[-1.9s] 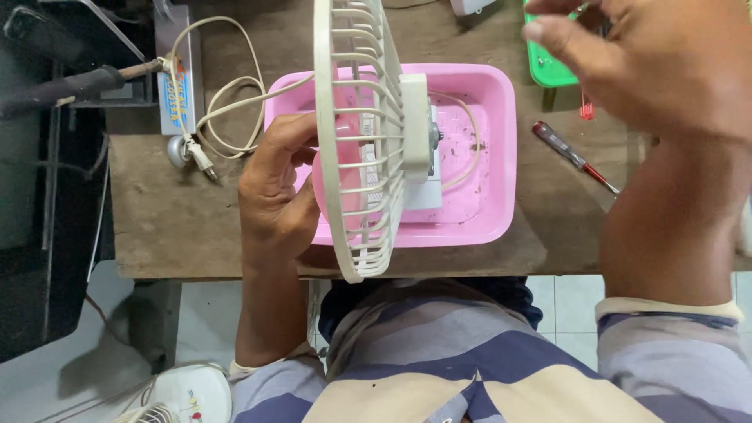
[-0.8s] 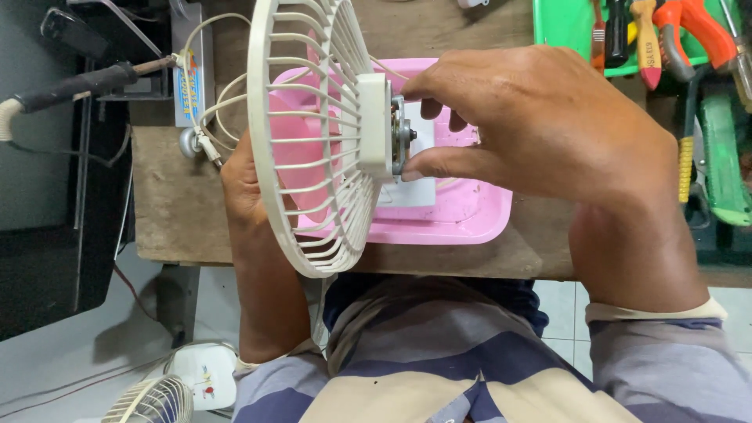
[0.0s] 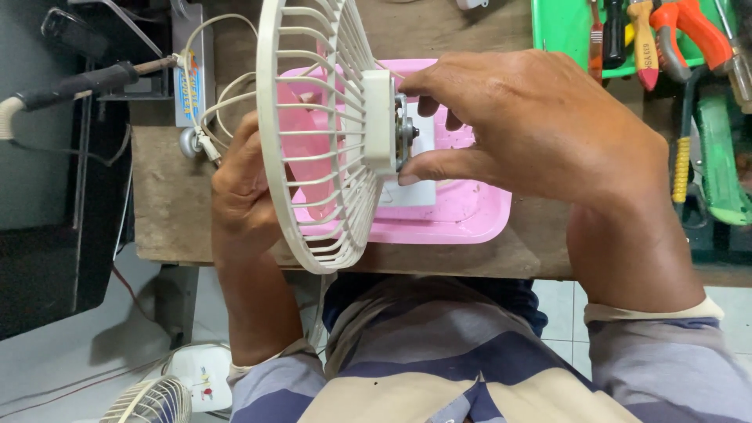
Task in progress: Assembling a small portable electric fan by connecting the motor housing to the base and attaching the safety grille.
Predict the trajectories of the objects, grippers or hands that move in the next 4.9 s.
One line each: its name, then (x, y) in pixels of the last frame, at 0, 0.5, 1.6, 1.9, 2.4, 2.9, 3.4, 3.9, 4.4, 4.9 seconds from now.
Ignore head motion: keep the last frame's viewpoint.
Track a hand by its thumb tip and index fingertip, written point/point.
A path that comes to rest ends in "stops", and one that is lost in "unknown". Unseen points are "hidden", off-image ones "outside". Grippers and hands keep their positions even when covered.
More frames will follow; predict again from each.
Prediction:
small white fan with pink blades: (336, 127) (338, 129) (357, 127) (363, 129) (368, 123) (371, 119) (365, 121) (350, 124) (363, 118) (363, 124)
left hand: (318, 171)/(304, 119) (325, 153)/(317, 113) (322, 167)/(305, 123) (288, 175)/(292, 150) (291, 189)/(271, 124) (303, 172)/(284, 117) (282, 170)/(266, 119) (221, 185)/(226, 102) (251, 198)/(268, 161) (243, 123)/(273, 77)
right hand: (411, 175)/(406, 93) (409, 174)/(407, 96) (413, 174)/(414, 122) (426, 171)/(444, 135) (451, 156)/(467, 119) (457, 135)/(464, 119) (446, 151)/(451, 114) (447, 152)/(447, 114) (436, 159)/(437, 111) (425, 165)/(400, 78)

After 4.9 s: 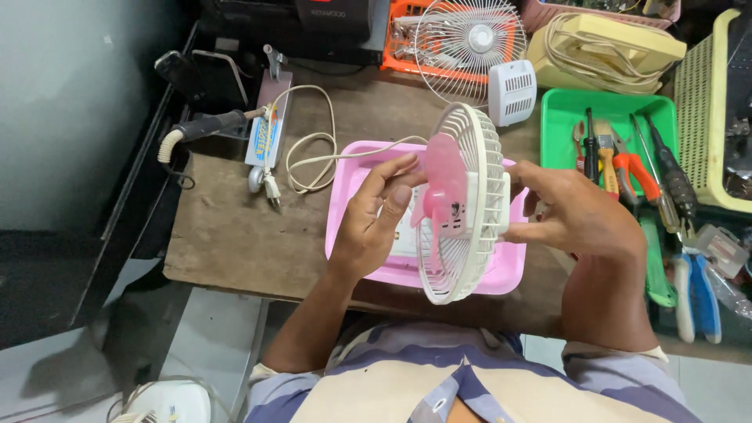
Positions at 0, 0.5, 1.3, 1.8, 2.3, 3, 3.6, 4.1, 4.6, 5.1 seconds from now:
left hand: (405, 191)/(413, 160) (397, 167)/(406, 145) (427, 143)/(436, 139) (424, 156)/(434, 153) (426, 161)/(436, 151) (427, 168)/(435, 157) (415, 205)/(426, 199) (416, 227)/(424, 219) (409, 261)/(414, 235) (399, 270)/(407, 256)
right hand: (497, 235)/(484, 173) (496, 233)/(485, 179) (496, 236)/(485, 193) (496, 234)/(480, 176) (494, 236)/(508, 198) (496, 235)/(483, 181) (493, 233)/(481, 179) (493, 234)/(484, 178) (496, 231)/(510, 193) (507, 219)/(498, 185)

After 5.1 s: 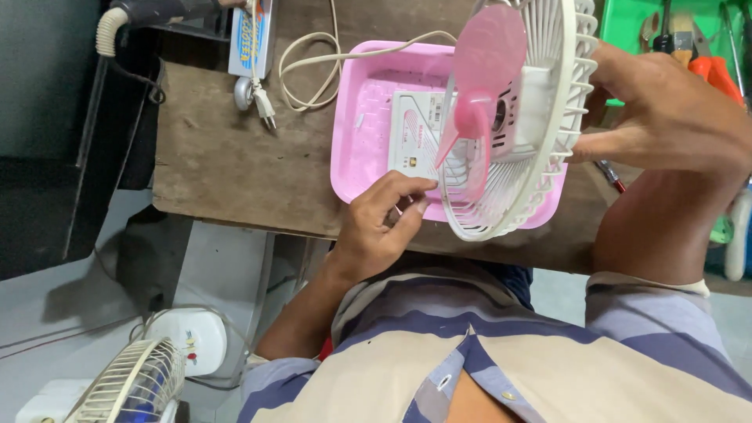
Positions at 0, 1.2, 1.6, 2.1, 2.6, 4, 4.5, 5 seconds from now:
small white fan with pink blades: (517, 112) (530, 115) (526, 115) (525, 114) (521, 113) (545, 117) (527, 121) (525, 121)
left hand: (423, 205)/(434, 188) (438, 214)/(441, 199) (443, 215)/(442, 202) (441, 203)/(441, 197) (439, 200)/(444, 191) (405, 173)/(399, 184) (466, 135)/(461, 63) (452, 136)/(453, 93)
right hand: (561, 142)/(555, 97) (570, 154)/(561, 116) (569, 152)/(552, 82) (568, 148)/(555, 89) (562, 154)/(564, 101) (572, 147)/(571, 118) (561, 157)/(564, 92) (562, 152)/(555, 86)

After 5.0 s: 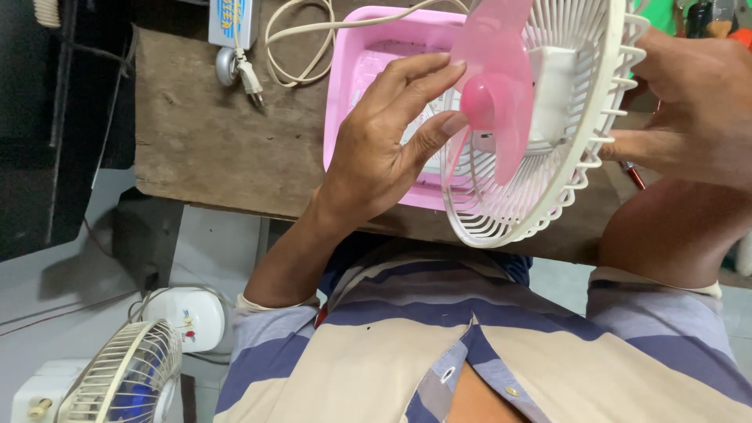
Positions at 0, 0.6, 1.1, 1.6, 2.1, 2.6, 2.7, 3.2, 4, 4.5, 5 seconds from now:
small white fan with pink blades: (541, 103) (541, 100) (533, 102) (529, 104) (535, 102) (532, 100) (532, 99) (530, 97) stops
left hand: (456, 122)/(459, 69) (436, 160)/(456, 140) (445, 130)/(445, 99) (455, 35)/outside (425, 142)/(476, 152) (459, 119)/(463, 63) (463, 113)/(469, 66) (467, 114)/(474, 70) (466, 118)/(477, 81) (465, 118)/(473, 79) (470, 138)/(474, 78)
right hand: (579, 137)/(576, 59) (581, 138)/(576, 58) (576, 144)/(583, 68) (570, 146)/(613, 91) (566, 148)/(586, 81) (585, 132)/(571, 67) (587, 120)/(572, 59) (592, 119)/(592, 104) (593, 112)/(592, 115) (591, 114)/(586, 111) (590, 114)/(585, 110)

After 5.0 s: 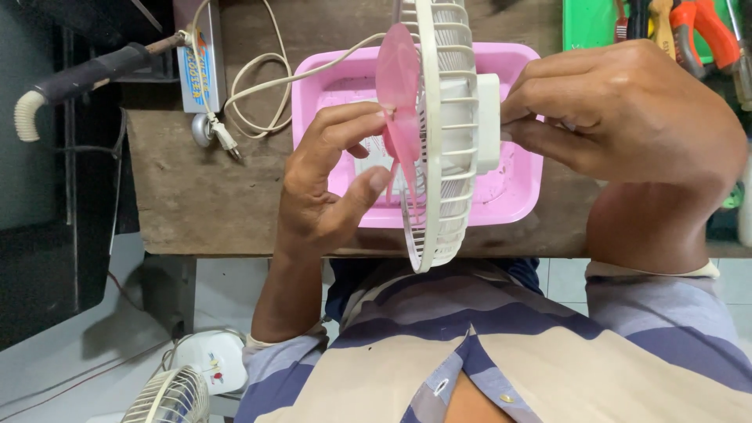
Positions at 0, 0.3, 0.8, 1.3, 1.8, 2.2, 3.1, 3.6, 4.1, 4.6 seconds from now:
left hand: (390, 174)/(383, 121) (406, 182)/(386, 114) (404, 162)/(396, 105) (402, 164)/(394, 109) (404, 164)/(396, 109) (403, 164)/(398, 110) (367, 156)/(401, 134) (379, 166)/(395, 145) (389, 163)/(391, 150) (388, 162)/(388, 144)
right hand: (511, 128)/(506, 124) (518, 138)/(513, 119) (497, 170)/(499, 94) (495, 167)/(511, 112) (496, 170)/(504, 107) (498, 168)/(507, 107) (507, 158)/(495, 95) (527, 128)/(516, 102) (510, 142)/(510, 124) (500, 131)/(505, 127)

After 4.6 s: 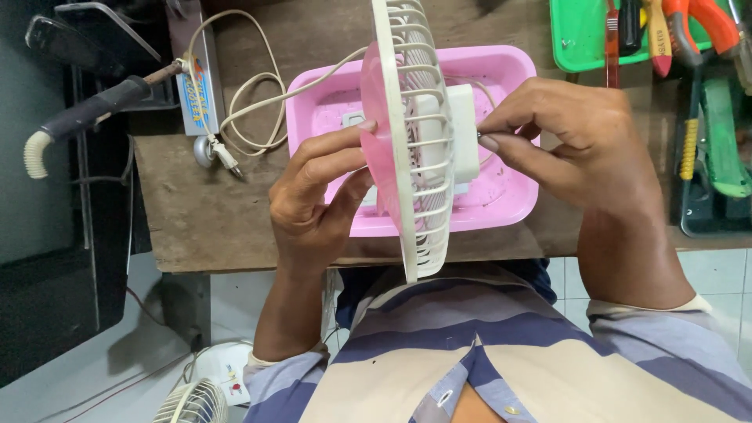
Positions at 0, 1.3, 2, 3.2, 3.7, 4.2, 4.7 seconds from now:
small white fan with pink blades: (415, 139) (414, 139) (415, 139) (416, 145) (421, 156) (425, 150) (423, 148)
left hand: (370, 172)/(367, 155) (372, 172)/(375, 161) (371, 166)/(368, 130) (361, 183)/(354, 132) (364, 231)/(337, 135) (375, 245)/(348, 180) (358, 180)/(348, 127)
right hand: (481, 134)/(485, 129) (481, 139)/(479, 134) (481, 138)/(481, 136) (523, 91)/(519, 99) (489, 110)/(465, 74) (501, 117)/(476, 90) (501, 124)/(475, 100)

